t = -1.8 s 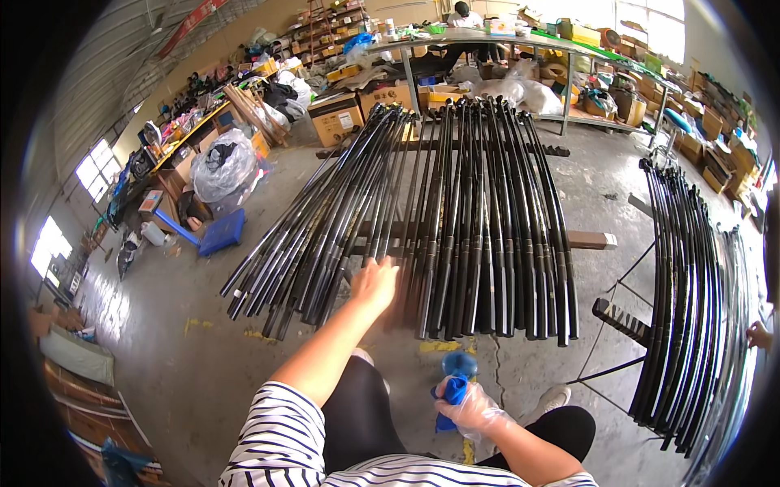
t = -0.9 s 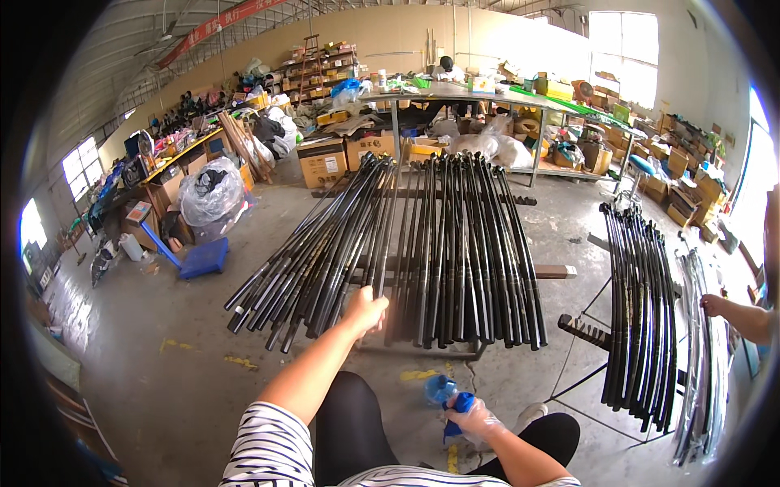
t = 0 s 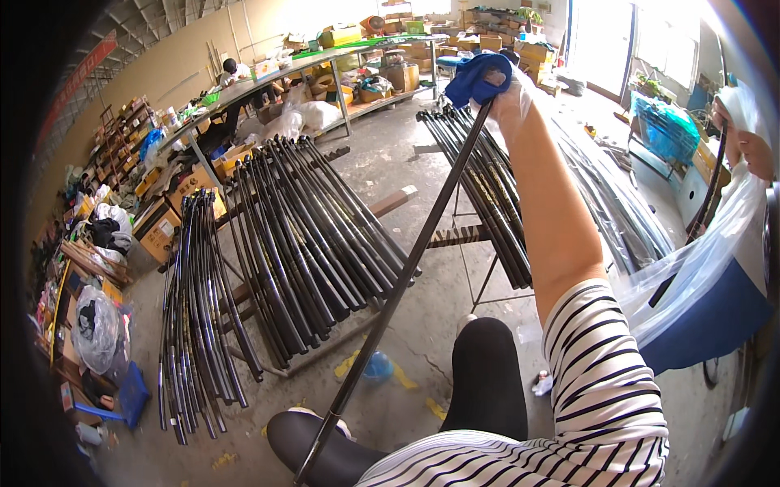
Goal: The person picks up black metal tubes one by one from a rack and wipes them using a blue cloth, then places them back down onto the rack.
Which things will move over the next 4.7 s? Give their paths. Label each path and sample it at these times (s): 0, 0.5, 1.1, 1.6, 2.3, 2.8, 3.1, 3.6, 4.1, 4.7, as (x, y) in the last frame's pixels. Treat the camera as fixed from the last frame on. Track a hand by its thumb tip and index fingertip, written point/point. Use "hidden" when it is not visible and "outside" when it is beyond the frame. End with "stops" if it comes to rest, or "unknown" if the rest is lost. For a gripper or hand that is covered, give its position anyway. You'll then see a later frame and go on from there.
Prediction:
blue cloth: (478, 79) (468, 86) (344, 202) (345, 400) (366, 391) (365, 377) (368, 365) (369, 364) (369, 347) (357, 368)
black metal tube: (408, 270) (403, 275) (371, 239) (254, 225) (216, 246) (248, 267) (262, 303) stops
left hand: outside outside (365, 461)/(348, 476) (381, 414)/(370, 394) (252, 297)/(244, 303) (262, 295)/(252, 298) (344, 384)/(339, 379) (354, 355)/(361, 355) (360, 358)/(357, 356) (343, 352)/(357, 353)
right hand: (493, 58)/(474, 56) (485, 49)/(459, 57) (332, 153)/(342, 155) (335, 400)/(345, 393) (359, 402)/(361, 395) (358, 389)/(360, 379) (357, 362)/(356, 361) (373, 316)/(348, 344) (371, 347)/(369, 346) (370, 358)/(371, 342)

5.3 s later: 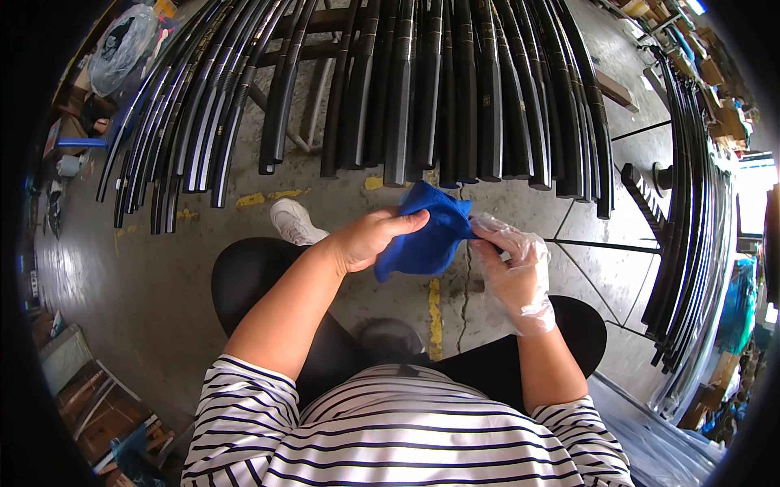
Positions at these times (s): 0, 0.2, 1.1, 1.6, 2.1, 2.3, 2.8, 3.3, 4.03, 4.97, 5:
blue cloth: (425, 234) (439, 245) (438, 207) (440, 221) (444, 220) (443, 223) (451, 228) (434, 224) (435, 223) hidden hidden
black metal tube: hidden hidden hidden hidden hidden hidden (256, 13) outside outside (673, 276) (672, 271)
left hand: (426, 213)/(437, 223) (428, 218)/(424, 243) (456, 245)/(454, 208) (464, 265)/(477, 242) (466, 276)/(464, 267) (472, 279)/(469, 258) (445, 245)/(445, 238) (274, 125)/(266, 120) (222, 114)/(237, 139) (221, 348)/(215, 352) (220, 345)/(213, 349)
right hand: (477, 242)/(480, 229) (487, 237)/(487, 231) (480, 217)/(448, 225) (465, 233)/(443, 236) (482, 222)/(445, 222) (492, 214)/(447, 216) (479, 213)/(447, 210) (473, 205)/(444, 202) (470, 203)/(440, 201) unknown

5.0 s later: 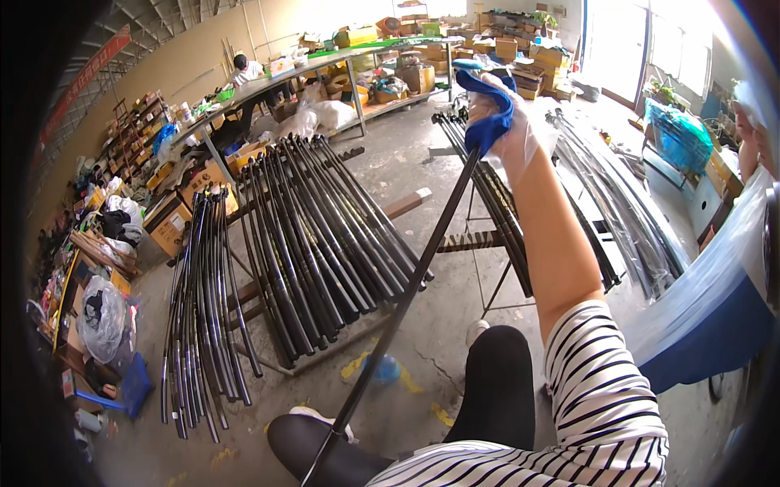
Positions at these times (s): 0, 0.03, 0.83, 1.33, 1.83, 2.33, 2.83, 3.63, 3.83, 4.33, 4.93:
blue cloth: (487, 113) (485, 112) (327, 352) (333, 383) (352, 398) (383, 378) (385, 371) (393, 367) (393, 367) (385, 370) (400, 352)
black metal tube: (411, 290) (410, 289) (365, 200) (325, 204) (239, 224) (259, 246) (259, 263) (259, 263) (259, 263) (259, 263) hidden
black metal tube: hidden hidden hidden hidden hidden hidden (196, 307) (184, 312) (190, 314) (188, 321) (180, 283)
left hand: outside outside (366, 420)/(360, 427) (364, 413)/(362, 408) (319, 338)/(319, 350) (282, 301)/(274, 307) (264, 299)/(259, 306) (198, 381)/(185, 382) (214, 391)/(200, 390) (211, 414)/(208, 409) (225, 417)/(225, 430)
right hand: (489, 72)/(494, 91) (485, 71)/(498, 95) (308, 354)/(309, 331) (322, 393)/(319, 368) (338, 416)/(332, 407) (381, 392)/(375, 383) (381, 382)/(375, 376) (384, 373)/(381, 366) (387, 376)/(385, 368) (379, 378)/(378, 372) (399, 330)/(391, 335)

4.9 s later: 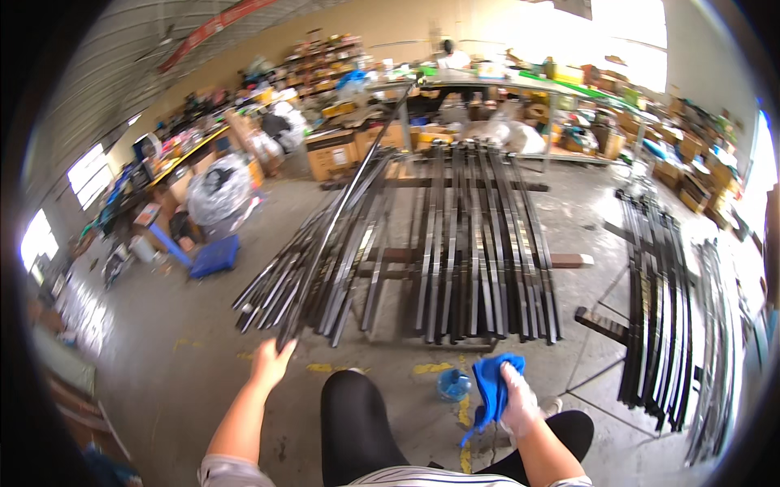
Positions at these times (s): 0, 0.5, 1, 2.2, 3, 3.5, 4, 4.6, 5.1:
blue cloth: (492, 385) (657, 218) (674, 235) (445, 380) (466, 389) (439, 403) (463, 394) (464, 391) (471, 391)
black metal tube: (338, 213) (568, 335) (558, 328) (534, 215) (539, 229) (409, 204) (411, 231) (408, 244) (408, 244)
left hand: (297, 343)/(287, 352) (304, 449)/(295, 447) (277, 439)/(267, 438) (428, 435)/(424, 434) (425, 400)/(427, 388) (431, 337)/(430, 341) (408, 289)/(394, 288) (403, 287)/(392, 283) (290, 295)/(277, 288)
right hand: (507, 366)/(494, 366) (691, 203)/(671, 196) (688, 195)/(688, 228) (418, 379)/(432, 358) (448, 392)/(446, 379) (425, 423)/(424, 410) (449, 401)/(449, 392) (449, 397)/(451, 386) (455, 396)/(460, 380)

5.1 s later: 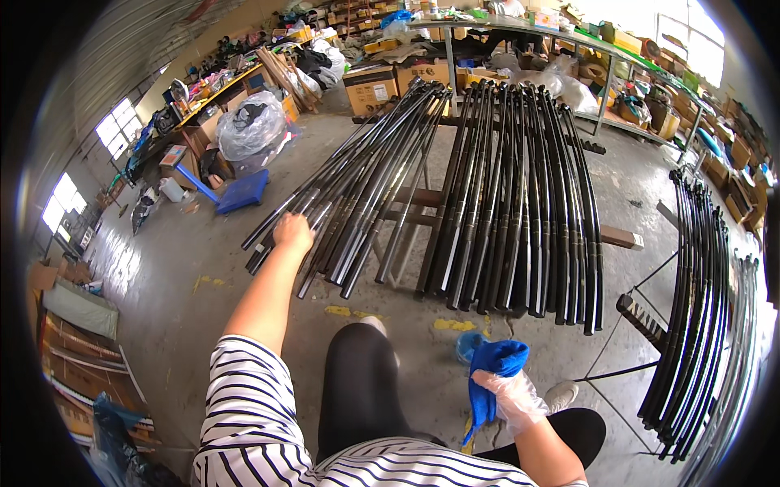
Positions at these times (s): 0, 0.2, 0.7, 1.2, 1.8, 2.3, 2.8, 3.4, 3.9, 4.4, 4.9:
blue cloth: (494, 371) (492, 369) (493, 366) (584, 288) (758, 238) (737, 249) (490, 383) (504, 390) (453, 409) (467, 380) (469, 373)
black metal tube: (344, 173) (342, 178) (349, 165) (466, 190) (501, 401) (525, 393) (652, 200) (617, 182) (430, 180) (492, 172) (503, 195)
left hand: (313, 233)/(300, 225) (301, 249)/(291, 235) (312, 237)/(299, 239) (318, 375)/(307, 383) (305, 410)/(298, 409) (371, 432)/(351, 428) (466, 437)/(468, 423) (459, 408)/(461, 404) (454, 269)/(443, 281) (488, 224)/(469, 225) (495, 237)/(479, 224)
right hand: (475, 375)/(484, 354) (475, 373)/(483, 354) (475, 371)/(480, 352) (616, 283)/(596, 271) (760, 201)/(757, 182) (743, 191)/(732, 183) (459, 382)/(479, 360) (484, 394)/(491, 383) (433, 425)/(439, 408) (451, 388)/(459, 384) (452, 384)/(457, 381)

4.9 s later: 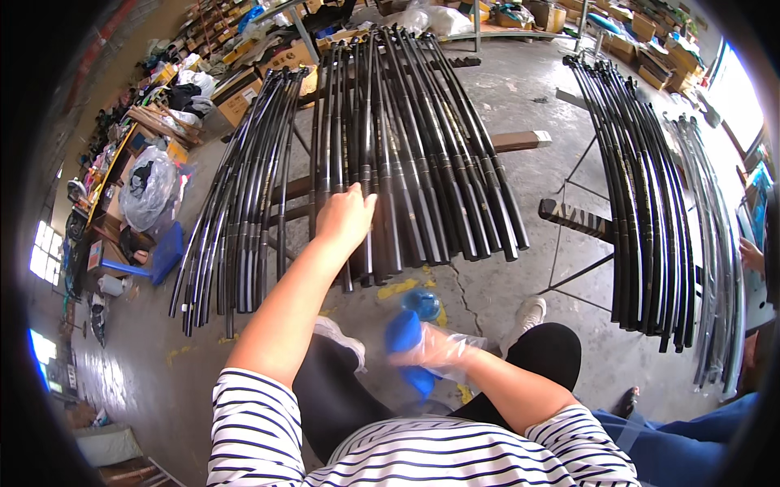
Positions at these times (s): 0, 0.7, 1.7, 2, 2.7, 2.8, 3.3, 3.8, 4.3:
blue cloth: (407, 343) (433, 338) (441, 330) (441, 331) (439, 332) (438, 332) (436, 332) (416, 335) (560, 325)
black metal tube with white label in the middle: hidden (163, 232) (163, 232) (163, 232) (177, 230) (175, 226) (156, 225) (95, 228) (499, 23)
black metal tube with white label at the end: (173, 246) (173, 246) (183, 232) (188, 235) (201, 218) stops
left hand: (374, 198)/(355, 191) (177, 285)/(171, 286) (206, 274)/(208, 280) (203, 268)/(214, 278) (207, 269)/(204, 269) (205, 270)/(203, 270) (177, 286)/(175, 287) (204, 339)/(218, 340) (524, 377)/(526, 348)
right hand: (394, 361)/(400, 355) (417, 352)/(418, 339) (428, 338)/(430, 330) unknown

